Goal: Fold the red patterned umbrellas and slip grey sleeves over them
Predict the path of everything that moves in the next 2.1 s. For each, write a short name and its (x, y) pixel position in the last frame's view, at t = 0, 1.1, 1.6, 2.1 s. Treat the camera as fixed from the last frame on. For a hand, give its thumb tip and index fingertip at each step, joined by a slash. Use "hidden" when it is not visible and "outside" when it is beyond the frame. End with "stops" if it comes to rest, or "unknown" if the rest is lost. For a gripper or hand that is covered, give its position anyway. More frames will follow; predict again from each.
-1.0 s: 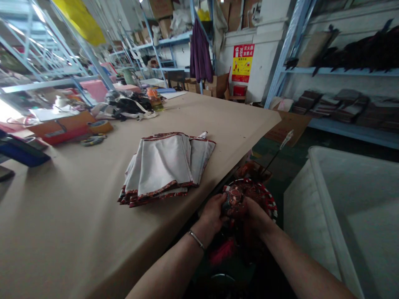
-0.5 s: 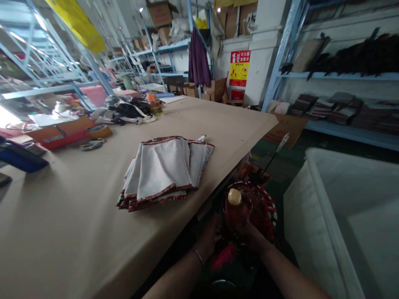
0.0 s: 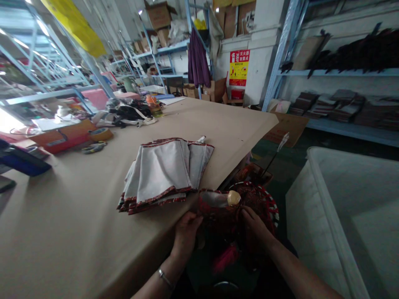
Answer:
red floral fabric sleeve with grey lining: (219, 213) (218, 212) (240, 220) (255, 226)
left hand: (207, 217)/(203, 224) (211, 226)/(213, 219) (193, 199)/(195, 186) (152, 205)/(157, 197)

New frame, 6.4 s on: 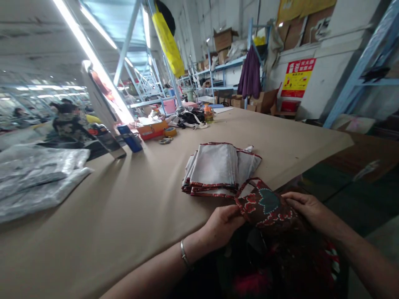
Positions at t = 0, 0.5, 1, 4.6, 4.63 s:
red floral fabric sleeve with grey lining: (267, 208) (287, 234) (304, 256) hidden hidden
red floral fabric sleeve with grey lining: (214, 164) (214, 164) (214, 164) (305, 252) (305, 254)
left hand: (246, 219)/(252, 220) (192, 183)/(195, 179) (194, 181)/(199, 184) (266, 222)/(271, 221) (263, 224)/(268, 224)

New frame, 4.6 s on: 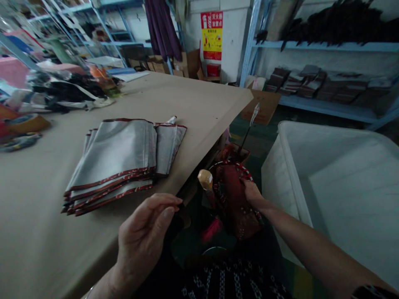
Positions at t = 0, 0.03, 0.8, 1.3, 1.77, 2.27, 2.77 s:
red floral fabric sleeve with grey lining: (234, 195) (234, 197) (228, 187) hidden hidden hidden hidden
red floral fabric sleeve with grey lining: (114, 152) (114, 152) (114, 152) (114, 152) (107, 147) (107, 159) (166, 177)
left hand: (170, 210)/(176, 205) (170, 213)/(177, 209) (154, 241)/(157, 244) (79, 197)/(94, 190) (76, 189)/(86, 191) (79, 191)/(90, 197) (116, 223)/(115, 223)
right hand: (238, 186)/(236, 182) (238, 186)/(236, 182) (231, 178)/(232, 176) (214, 161)/(212, 156) (100, 174)/(109, 177) (94, 190)/(119, 187) (184, 204)/(182, 202)

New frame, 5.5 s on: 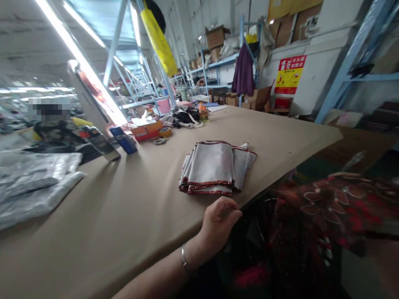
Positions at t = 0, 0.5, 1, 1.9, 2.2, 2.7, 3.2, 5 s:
red floral fabric sleeve with grey lining: (211, 164) (211, 164) (211, 164) (209, 164) (209, 168) (211, 171) (252, 218) (265, 218)
left hand: (238, 210)/(236, 210) (193, 186)/(199, 184) (195, 179)/(196, 184) (198, 183)/(199, 188) (202, 187)/(204, 191) (194, 190)/(201, 186) (258, 239)/(251, 243) unknown

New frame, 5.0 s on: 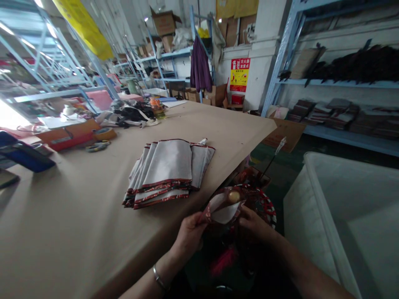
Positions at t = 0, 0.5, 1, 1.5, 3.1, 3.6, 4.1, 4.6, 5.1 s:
red floral fabric sleeve with grey lining: (170, 162) (170, 162) (170, 162) (168, 158) (238, 206) (235, 217) (225, 218) (240, 172) (253, 201)

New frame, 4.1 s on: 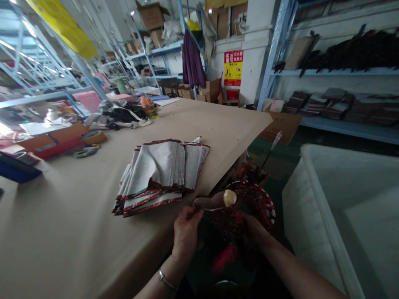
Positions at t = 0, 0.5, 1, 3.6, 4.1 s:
red floral fabric sleeve with grey lining: (223, 218) (235, 171) (251, 199) hidden hidden
red floral fabric sleeve with grey lining: (154, 166) (154, 166) (154, 166) (233, 215) (227, 194)
left hand: (201, 208)/(196, 213) (198, 199)/(191, 194) (146, 190)/(149, 179) (225, 206)/(226, 204) (205, 180)/(199, 184)
right hand: (239, 210)/(232, 213) (251, 182)/(251, 176) (261, 201)/(262, 204) (232, 203)/(228, 207) (239, 197)/(234, 196)

